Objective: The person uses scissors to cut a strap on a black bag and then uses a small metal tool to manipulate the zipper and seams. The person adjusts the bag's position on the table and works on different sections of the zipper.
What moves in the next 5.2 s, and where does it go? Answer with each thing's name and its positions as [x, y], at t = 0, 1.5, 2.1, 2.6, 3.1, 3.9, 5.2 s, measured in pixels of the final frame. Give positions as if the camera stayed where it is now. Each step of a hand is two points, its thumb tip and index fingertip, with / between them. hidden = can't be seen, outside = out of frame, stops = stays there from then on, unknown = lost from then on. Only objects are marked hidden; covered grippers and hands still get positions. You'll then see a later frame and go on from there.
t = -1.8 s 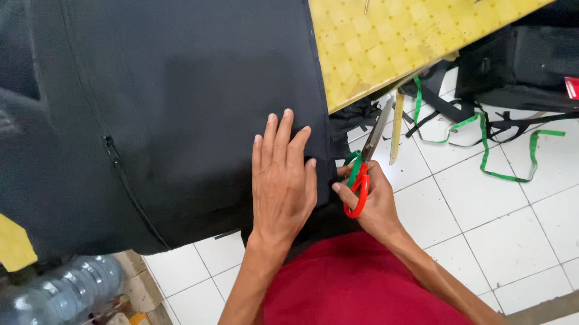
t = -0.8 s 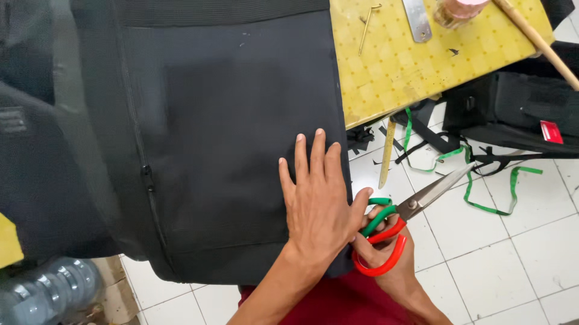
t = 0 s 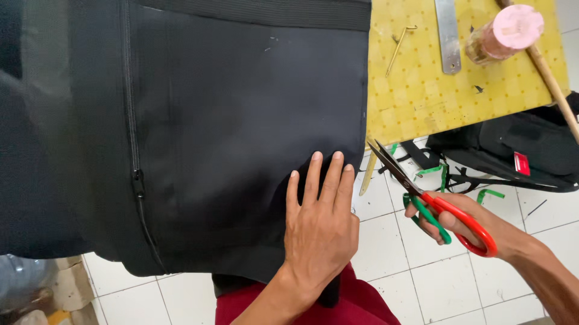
red and green handled scissors: [415, 191] [360, 227] [354, 258] [354, 239] [382, 249] [379, 246] [367, 241]
black zippered bag panel: [240, 126] [236, 122] [233, 130] [240, 127] [250, 142] [255, 139] [244, 131]
left hand: [342, 212]/[350, 172] [343, 212]/[346, 178] [345, 221]/[354, 181] [355, 228]/[366, 193] outside [294, 292]/[278, 257] [294, 289]/[271, 254]
right hand: [439, 216]/[408, 227] [361, 252]/[350, 256] [360, 261]/[317, 236] [323, 274]/[320, 255] [350, 296]/[330, 255] [366, 279]/[352, 272] [364, 265]/[360, 277]

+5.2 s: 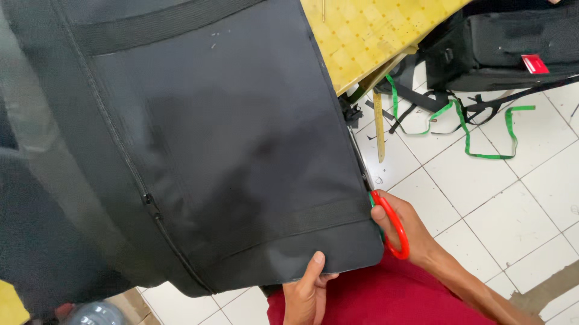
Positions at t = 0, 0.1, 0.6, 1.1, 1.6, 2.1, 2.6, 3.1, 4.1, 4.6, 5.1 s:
red and green handled scissors: [371, 188] [372, 181] [365, 171] [366, 172] [366, 178] [382, 179] [387, 171] [390, 170] [392, 179] [318, 249] [318, 247]
black zippered bag panel: [222, 131] [220, 131] [224, 129] [227, 130] [230, 130] [230, 148] [228, 149] [225, 149] [231, 144] [181, 169] [158, 200]
left hand: [320, 260]/[292, 237] [319, 261]/[289, 239] [319, 266]/[291, 244] [321, 270]/[300, 247] [316, 276]/[302, 254] [297, 295]/[283, 264] [294, 295]/[279, 264] [292, 294]/[279, 266] [280, 316]/[256, 318] [215, 306]/[214, 285] [248, 270]/[246, 256]
right hand: [374, 211]/[379, 225] [377, 204]/[382, 218] [367, 190]/[380, 207] [371, 190]/[381, 208] [375, 200]/[373, 221] [406, 197]/[381, 212] [408, 184]/[391, 202] [410, 183]/[394, 197] [413, 201]/[398, 204] [333, 271]/[330, 269] [331, 267]/[332, 270]

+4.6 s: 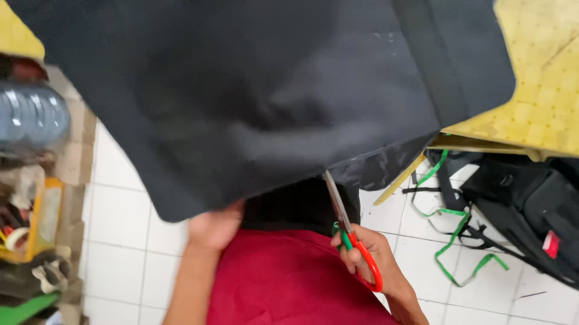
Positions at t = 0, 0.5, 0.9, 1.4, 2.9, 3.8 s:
red and green handled scissors: [347, 230] [348, 228] [348, 228] [347, 233] [381, 213] [393, 204]
black zippered bag panel: [280, 59] [272, 65] [268, 66] [267, 67] [270, 73] [273, 77]
left hand: [204, 194]/[214, 176] [291, 195]/[289, 182] [315, 180]/[326, 177] [318, 183]/[322, 178] [305, 178]/[327, 176] [305, 176]/[331, 183]
right hand: [355, 258]/[337, 252] [357, 254]/[335, 253] [358, 252]/[332, 253] [357, 259]/[328, 254] [382, 237]/[379, 235] [396, 232]/[398, 227]

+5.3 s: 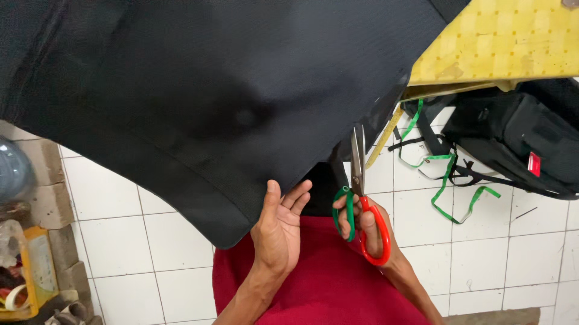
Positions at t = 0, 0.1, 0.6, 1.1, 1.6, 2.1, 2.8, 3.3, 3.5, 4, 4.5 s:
red and green handled scissors: [358, 188] [359, 186] [358, 187] [359, 187] [357, 189] [368, 179] [392, 177] [400, 174] [404, 170] [401, 160] [407, 197]
black zippered bag panel: [222, 63] [220, 63] [221, 64] [221, 64] [221, 65] [236, 40] [305, 39] [306, 31] [319, 31] [292, 30] [315, 31]
left hand: [273, 189]/[287, 178] [273, 189]/[288, 177] [274, 189]/[287, 175] [274, 189]/[285, 178] [272, 192]/[287, 182] [216, 215]/[226, 193] [299, 227]/[293, 200] [297, 225]/[279, 197] [307, 223]/[288, 195] [313, 233]/[284, 196] [343, 225]/[316, 187]
right hand: [370, 220]/[337, 214] [369, 216]/[338, 212] [364, 214]/[340, 213] [365, 215]/[341, 213] [358, 216]/[343, 214] [364, 205]/[353, 203] [385, 194]/[368, 195] [405, 197]/[368, 208] [414, 196]/[365, 211] [404, 178]/[374, 205] [412, 216]/[372, 201]

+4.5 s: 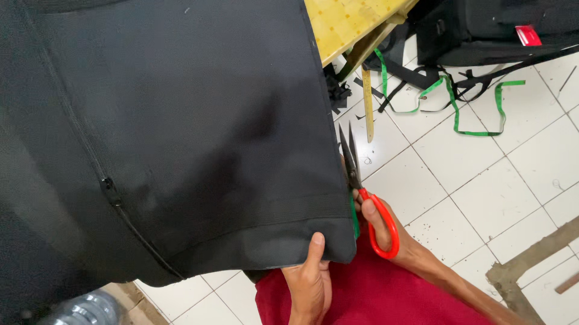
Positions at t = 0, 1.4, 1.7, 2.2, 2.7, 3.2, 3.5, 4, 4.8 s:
red and green handled scissors: [357, 185] [351, 173] [350, 171] [350, 164] [346, 163] [346, 164] [344, 161] [344, 154] [344, 150]
right hand: [365, 203]/[335, 203] [356, 195]/[344, 210] [351, 191]/[359, 208] [356, 183]/[354, 203] [347, 182]/[360, 199] [342, 181]/[357, 199] [341, 178]/[357, 195] [339, 169]/[357, 189] [338, 167]/[354, 187]

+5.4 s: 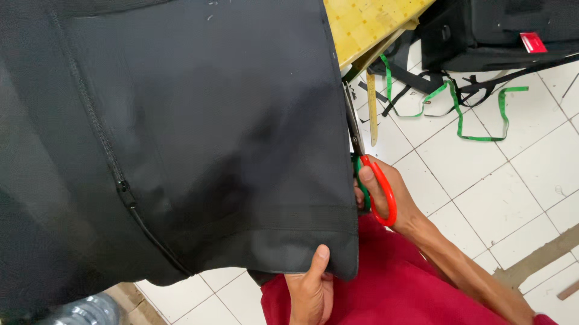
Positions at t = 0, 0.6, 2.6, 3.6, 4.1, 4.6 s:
red and green handled scissors: [360, 153] [367, 141] outside stops
black zippered bag panel: [213, 113] [214, 111] [223, 151] [185, 151] [180, 151] [202, 131]
left hand: [323, 254]/[291, 228] [326, 255]/[294, 228] [258, 271]/[277, 276] [249, 276]/[258, 260] [253, 271]/[261, 264] [257, 259]/[274, 252]
right hand: [362, 172]/[362, 193] [374, 158]/[359, 190] outside unknown

